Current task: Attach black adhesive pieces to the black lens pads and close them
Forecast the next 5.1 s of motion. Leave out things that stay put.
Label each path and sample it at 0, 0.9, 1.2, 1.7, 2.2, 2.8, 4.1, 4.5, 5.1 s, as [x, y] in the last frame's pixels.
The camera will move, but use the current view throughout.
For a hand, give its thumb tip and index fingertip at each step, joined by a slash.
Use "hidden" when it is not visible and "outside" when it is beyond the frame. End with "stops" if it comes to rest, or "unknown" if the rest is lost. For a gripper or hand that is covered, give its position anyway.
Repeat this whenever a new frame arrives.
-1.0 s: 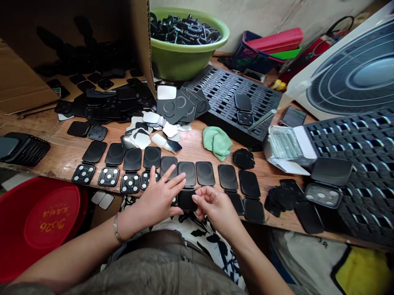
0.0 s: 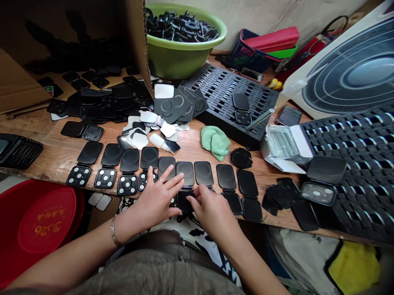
black square adhesive piece: hidden hidden [237, 154] [171, 196] [167, 194] stops
left hand: [183, 210]/[186, 183] [179, 207]/[187, 182] [174, 198]/[180, 175] [158, 205]/[166, 179] stops
right hand: [191, 197]/[192, 195] [238, 163]/[240, 151] [243, 160]/[242, 156] [175, 198]/[171, 195] [169, 193]/[171, 193] [171, 192]/[170, 194] [172, 192]/[169, 195] [173, 192]/[167, 196] [173, 193]/[168, 190]

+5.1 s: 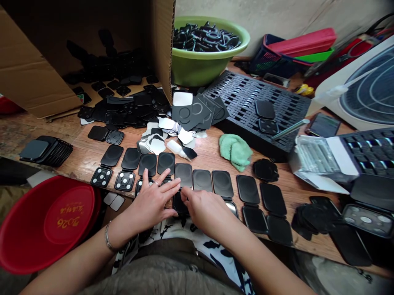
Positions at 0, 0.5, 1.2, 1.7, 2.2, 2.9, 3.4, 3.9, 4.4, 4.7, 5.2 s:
stack of black adhesive pieces: [265, 170] [265, 170] [265, 170] [265, 170] [274, 169] [269, 161] [209, 155] [207, 156] [208, 156] [211, 157] [207, 158]
black square adhesive piece: hidden hidden hidden hidden hidden hidden hidden hidden [206, 154] [209, 154] [179, 192]
left hand: [176, 212]/[183, 188] [178, 211]/[183, 193] [177, 213]/[186, 202] [179, 223]/[185, 209] [254, 177]/[255, 175] [258, 169]/[271, 159] [193, 156]/[200, 151] [189, 144]/[196, 144] [201, 162]/[206, 153] [204, 158]/[208, 154] [172, 190]/[176, 182]
right hand: [189, 202]/[184, 198] [192, 214]/[187, 199] [189, 214]/[183, 201] [200, 220]/[184, 207] [268, 181]/[261, 172] [263, 166]/[275, 161] [206, 154]/[215, 150] [210, 156]/[213, 146] [208, 162]/[211, 152] [209, 161]/[211, 152] [184, 194]/[189, 199]

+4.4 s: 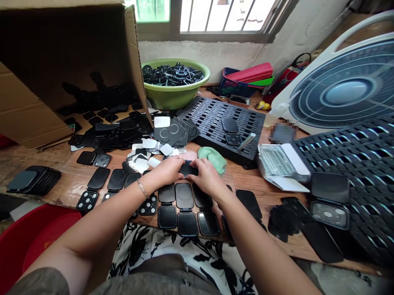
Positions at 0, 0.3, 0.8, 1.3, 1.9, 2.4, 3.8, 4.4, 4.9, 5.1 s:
black square adhesive piece: [187, 168] [189, 168] [160, 206] [149, 204] stops
left hand: [182, 176]/[185, 167] [183, 172]/[186, 168] [153, 206]/[157, 198] [143, 215]/[148, 193] [143, 214]/[148, 194] [143, 213]/[149, 194] [142, 213]/[148, 194] [147, 205]/[151, 189] [183, 173]/[182, 172] [164, 170]/[165, 175]
right hand: [189, 175]/[190, 166] [189, 175]/[191, 166] [162, 208]/[169, 213] [151, 200]/[153, 204] [149, 200]/[153, 206] [152, 201]/[154, 205] [151, 199]/[161, 198] [166, 202]/[156, 196] [188, 179]/[187, 168] [188, 180]/[187, 168]

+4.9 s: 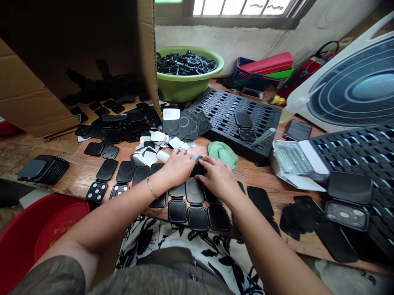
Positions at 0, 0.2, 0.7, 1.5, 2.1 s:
black square adhesive piece: hidden [181, 168] [134, 199] [135, 202] [136, 202]
left hand: [193, 168]/[192, 167] [175, 164]/[175, 169] [131, 202]/[141, 183] [131, 212]/[139, 186] [132, 211]/[139, 187]
right hand: [198, 174]/[196, 163] [198, 175]/[197, 163] [139, 207]/[135, 197] [138, 207]/[135, 202] [141, 208]/[136, 201]

